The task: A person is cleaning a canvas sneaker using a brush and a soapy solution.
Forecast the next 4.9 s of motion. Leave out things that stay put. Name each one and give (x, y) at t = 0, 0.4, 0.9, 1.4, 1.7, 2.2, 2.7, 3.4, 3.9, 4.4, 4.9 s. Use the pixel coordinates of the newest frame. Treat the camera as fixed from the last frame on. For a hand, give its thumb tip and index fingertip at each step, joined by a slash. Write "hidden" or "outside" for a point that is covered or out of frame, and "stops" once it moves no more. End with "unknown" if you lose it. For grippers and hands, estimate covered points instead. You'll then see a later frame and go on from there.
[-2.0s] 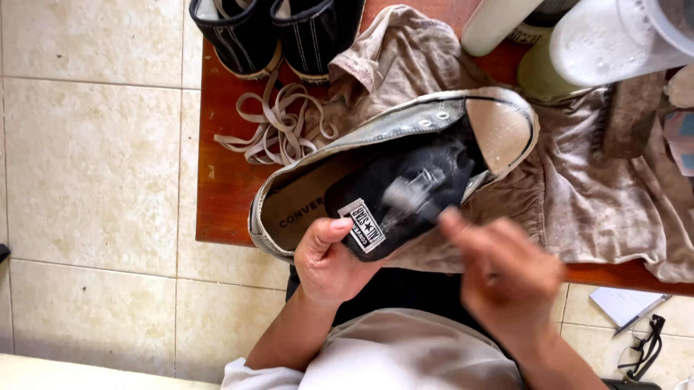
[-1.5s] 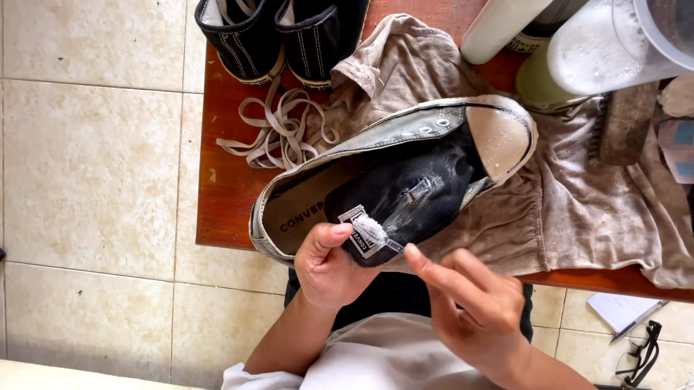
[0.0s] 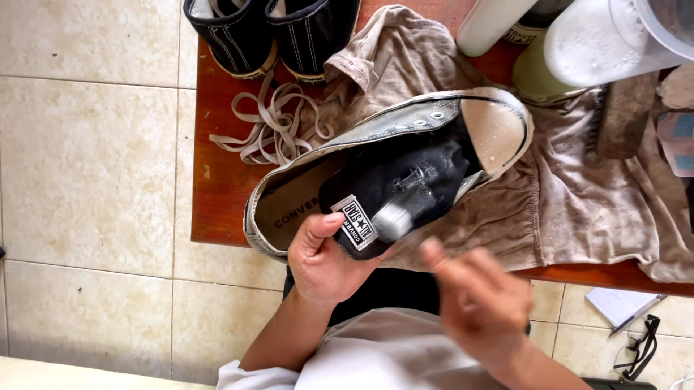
clear toothbrush: (421, 245) (450, 215) (419, 254) (429, 247) (423, 237) (454, 190) (430, 186) (385, 243) (468, 189) (473, 191) (399, 256)
left hand: (340, 219)/(373, 185) (341, 220)/(372, 185) (341, 221)/(374, 183) (340, 220)/(373, 182) (341, 224)/(374, 186) (347, 229)/(377, 196) (353, 232)/(384, 202) (356, 248)/(364, 238) (348, 232)/(370, 215) (345, 229)/(363, 213) (346, 229)/(375, 205)
right hand: (456, 257)/(435, 252) (473, 234)/(461, 227) (453, 260)/(439, 259) (457, 254)/(451, 262) (454, 246)/(442, 251) (454, 221)/(444, 223) (448, 212)/(432, 206) (438, 242)/(411, 238) (480, 220)/(469, 210) (486, 224)/(471, 210) (457, 255)/(425, 243)

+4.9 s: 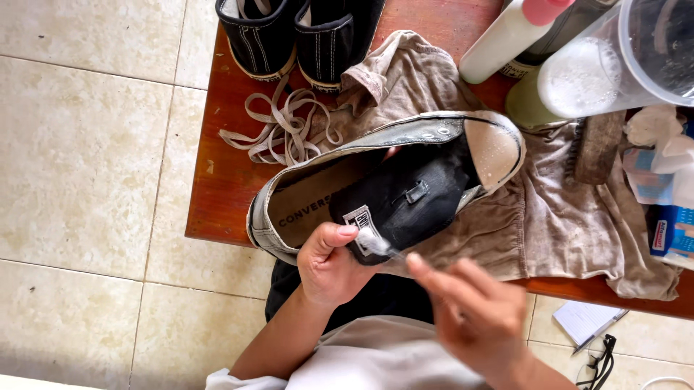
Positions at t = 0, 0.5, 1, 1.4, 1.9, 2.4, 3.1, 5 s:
grey Converse sneaker with black tongue: (386, 188) (385, 188) (386, 185) (384, 188) (385, 183) (360, 184) (360, 184) (386, 181)
clear toothbrush: (403, 259) (468, 202) (448, 218) (450, 220) (442, 229) (682, 169) outside hidden
left hand: (351, 231)/(382, 209) (352, 230)/(379, 211) (350, 229)/(389, 184) (351, 229)/(387, 190) (349, 231)/(369, 214) (558, 212)/(563, 113) (608, 137)/(681, 67) (379, 240)/(347, 178)
right hand: (457, 260)/(430, 247) (470, 233)/(466, 235) (465, 242)/(459, 234) (460, 247)/(448, 244) (457, 248)/(452, 245) (693, 189)/outside outside unknown

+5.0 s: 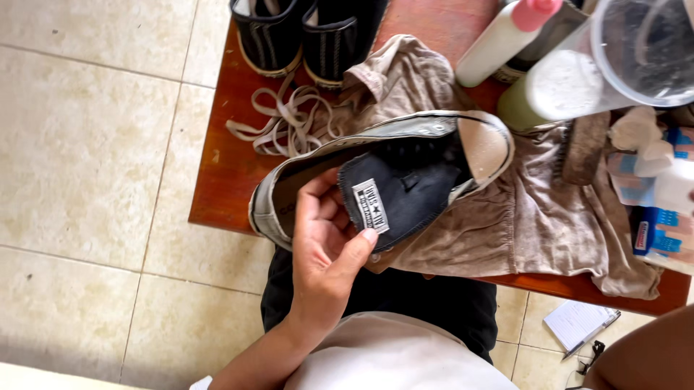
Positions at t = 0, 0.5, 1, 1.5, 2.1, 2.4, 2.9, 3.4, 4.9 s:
grey Converse sneaker with black tongue: (382, 182) (383, 185) (386, 183) (394, 185) (396, 186) (397, 185) (397, 187) (397, 187) (392, 184)
clear toothbrush: hidden hidden (606, 187) (434, 221) (392, 249) (430, 234) (426, 212) (431, 206) (400, 214)
left hand: (372, 232)/(344, 175) (368, 234)/(358, 179) (343, 203)/(366, 176) (340, 198)/(371, 185) (342, 200)/(375, 189) (343, 201)/(380, 184) (345, 205)/(381, 194) (344, 203)/(389, 192) (352, 232)/(363, 154)

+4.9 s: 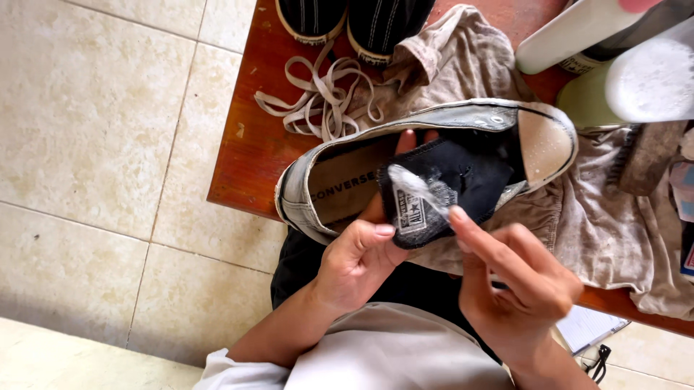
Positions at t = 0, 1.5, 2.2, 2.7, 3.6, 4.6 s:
clear toothbrush: (445, 211) (442, 230) (465, 194) (475, 191) (437, 233) (452, 253)
left hand: (392, 229)/(407, 140) (355, 215)/(417, 146) (385, 205)/(426, 186) (382, 200)/(420, 179) (377, 195)/(414, 174) (374, 194)/(403, 155)
right hand: (473, 222)/(458, 215) (461, 245)/(453, 235) (483, 224)/(480, 204) (485, 214)/(492, 195) (467, 253)/(458, 240) (474, 270)/(471, 262)

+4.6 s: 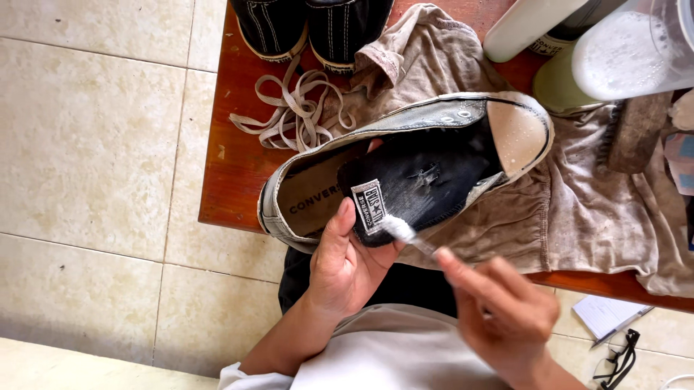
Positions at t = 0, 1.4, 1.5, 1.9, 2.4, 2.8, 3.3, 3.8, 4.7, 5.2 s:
grey Converse sneaker with black tongue: (404, 173) (408, 172) (408, 171) (408, 171) (410, 177) (440, 175) (441, 170) (412, 173) stops
clear toothbrush: (433, 251) (447, 212) (447, 202) (432, 219) (642, 204) outside hidden hidden hidden hidden
wooden scrub brush: (635, 134) (635, 134) (635, 134) (635, 134) (635, 134) (635, 134) (650, 141) (481, 223) (445, 223) (444, 229)
left hand: (347, 201)/(376, 159) (349, 205)/(382, 174) (349, 205)/(383, 176) (349, 205)/(380, 180) (363, 215)/(384, 164) (430, 199)/(435, 136) (425, 207)/(436, 157) (374, 199)/(410, 171) (368, 196)/(402, 177) (369, 201)/(406, 193)
right hand: (458, 266)/(450, 259) (481, 231)/(465, 216) (478, 224)/(461, 214) (470, 233)/(449, 224) (667, 216)/(685, 214) outside (620, 135)/(658, 111) (490, 253)/(538, 207) (420, 245)/(418, 223) (418, 249)/(418, 241)

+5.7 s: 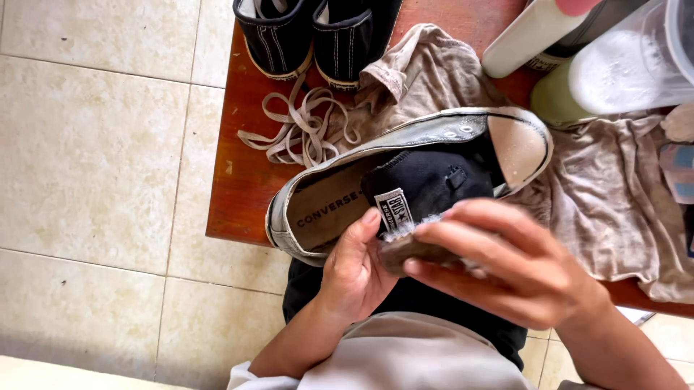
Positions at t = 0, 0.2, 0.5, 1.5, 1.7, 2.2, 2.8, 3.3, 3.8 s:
wooden scrub brush: (436, 249) (493, 200) (461, 241) (508, 167) (438, 234) (475, 179) (479, 206) (474, 216) (478, 201)
left hand: (372, 212)/(408, 201) (377, 213)/(413, 189) (374, 212)/(405, 202) (380, 217)/(413, 194) (374, 216)/(406, 218) (383, 216)/(412, 188) (381, 217)/(415, 193) (381, 219)/(414, 197) (380, 219)/(412, 198)
right hand: (434, 272)/(412, 254) (477, 205)/(478, 202) (444, 239)/(455, 242) (494, 173)/(507, 181) (434, 262)/(437, 252) (463, 201)/(484, 201) (477, 217)/(465, 214) (469, 236)/(446, 227) (479, 204)/(466, 209)

